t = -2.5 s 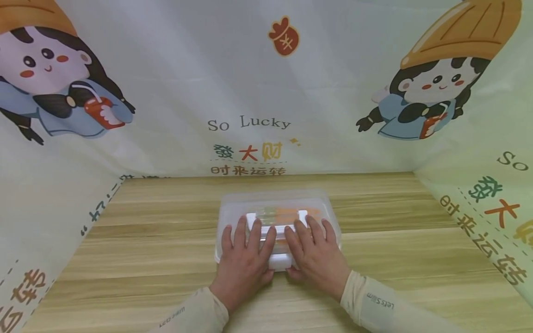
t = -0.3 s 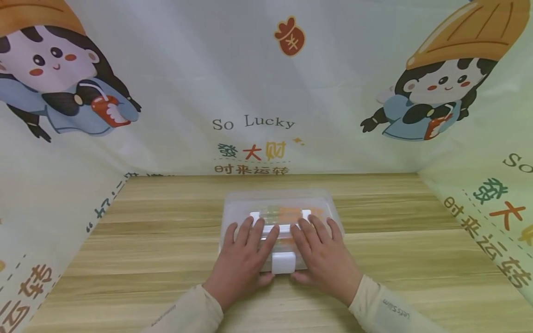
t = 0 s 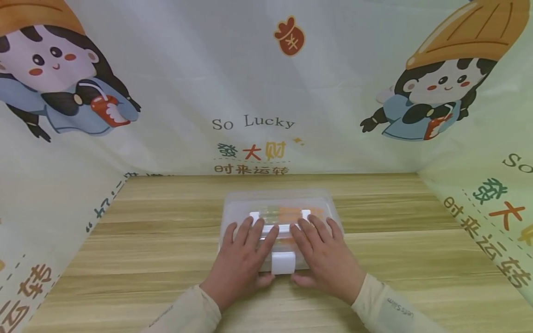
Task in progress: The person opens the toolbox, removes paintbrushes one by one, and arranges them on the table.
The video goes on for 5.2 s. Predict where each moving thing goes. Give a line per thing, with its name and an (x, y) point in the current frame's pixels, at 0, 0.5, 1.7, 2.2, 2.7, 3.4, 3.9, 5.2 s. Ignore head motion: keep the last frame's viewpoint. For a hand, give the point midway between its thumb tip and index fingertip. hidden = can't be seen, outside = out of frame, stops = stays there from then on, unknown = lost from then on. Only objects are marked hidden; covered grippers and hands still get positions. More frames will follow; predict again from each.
left hand: (269, 246) (270, 244) (270, 246) (270, 250) (268, 249) (264, 244) (255, 242) (255, 223)
right hand: (284, 245) (284, 244) (283, 245) (284, 250) (283, 252) (289, 241) (299, 236) (297, 222)

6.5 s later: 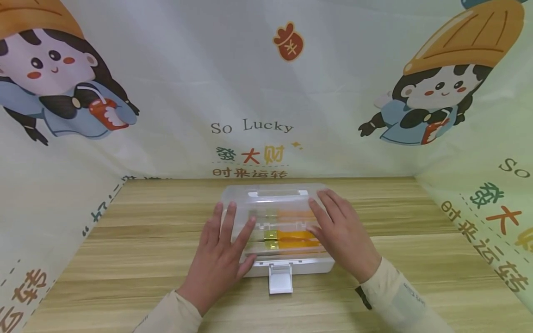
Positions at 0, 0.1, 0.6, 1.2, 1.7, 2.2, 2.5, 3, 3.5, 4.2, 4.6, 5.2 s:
right hand: (301, 212) (300, 209) (300, 201) (300, 194) (298, 183) (295, 174) (295, 169) (292, 165) (291, 167) (281, 205) (280, 206) (279, 198)

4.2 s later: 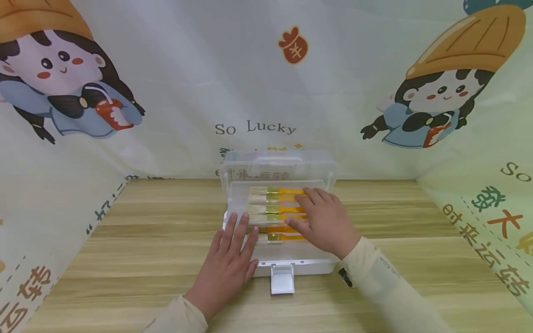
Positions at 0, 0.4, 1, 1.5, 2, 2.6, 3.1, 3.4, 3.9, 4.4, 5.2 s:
left hand: (251, 238) (251, 238) (252, 239) (253, 240) (254, 241) (255, 241) (257, 241) (257, 242) stops
right hand: (283, 205) (282, 206) (282, 199) (282, 194) (280, 184) (279, 178) (278, 176) (278, 177) (277, 177) (278, 177) (265, 197)

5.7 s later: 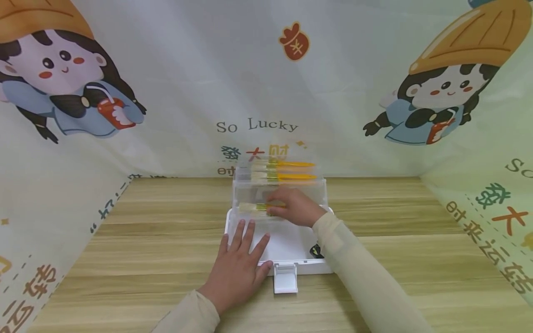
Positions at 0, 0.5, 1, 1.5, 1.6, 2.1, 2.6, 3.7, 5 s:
orange-handled paintbrush: (272, 207) (273, 207) (274, 206) (275, 206) (275, 207) (275, 207) (275, 207) (276, 201) (331, 195)
right hand: (261, 205) (261, 206) (261, 206) (262, 205) (261, 205) (262, 207) (263, 206) (263, 201) (315, 195)

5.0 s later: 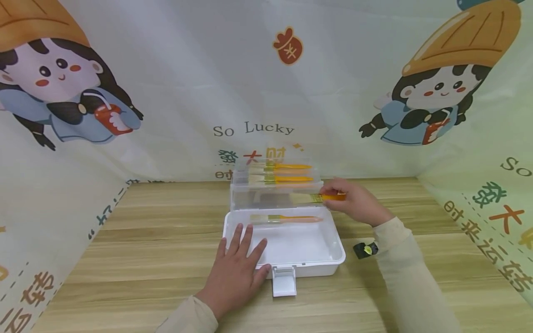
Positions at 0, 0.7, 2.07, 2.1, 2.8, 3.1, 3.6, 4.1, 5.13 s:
orange-handled paintbrush: (326, 197) (357, 203) (363, 208) stops
right hand: (312, 197) (342, 204) (347, 208) (347, 207) (348, 205) (345, 198) (326, 195) (298, 199) (271, 214)

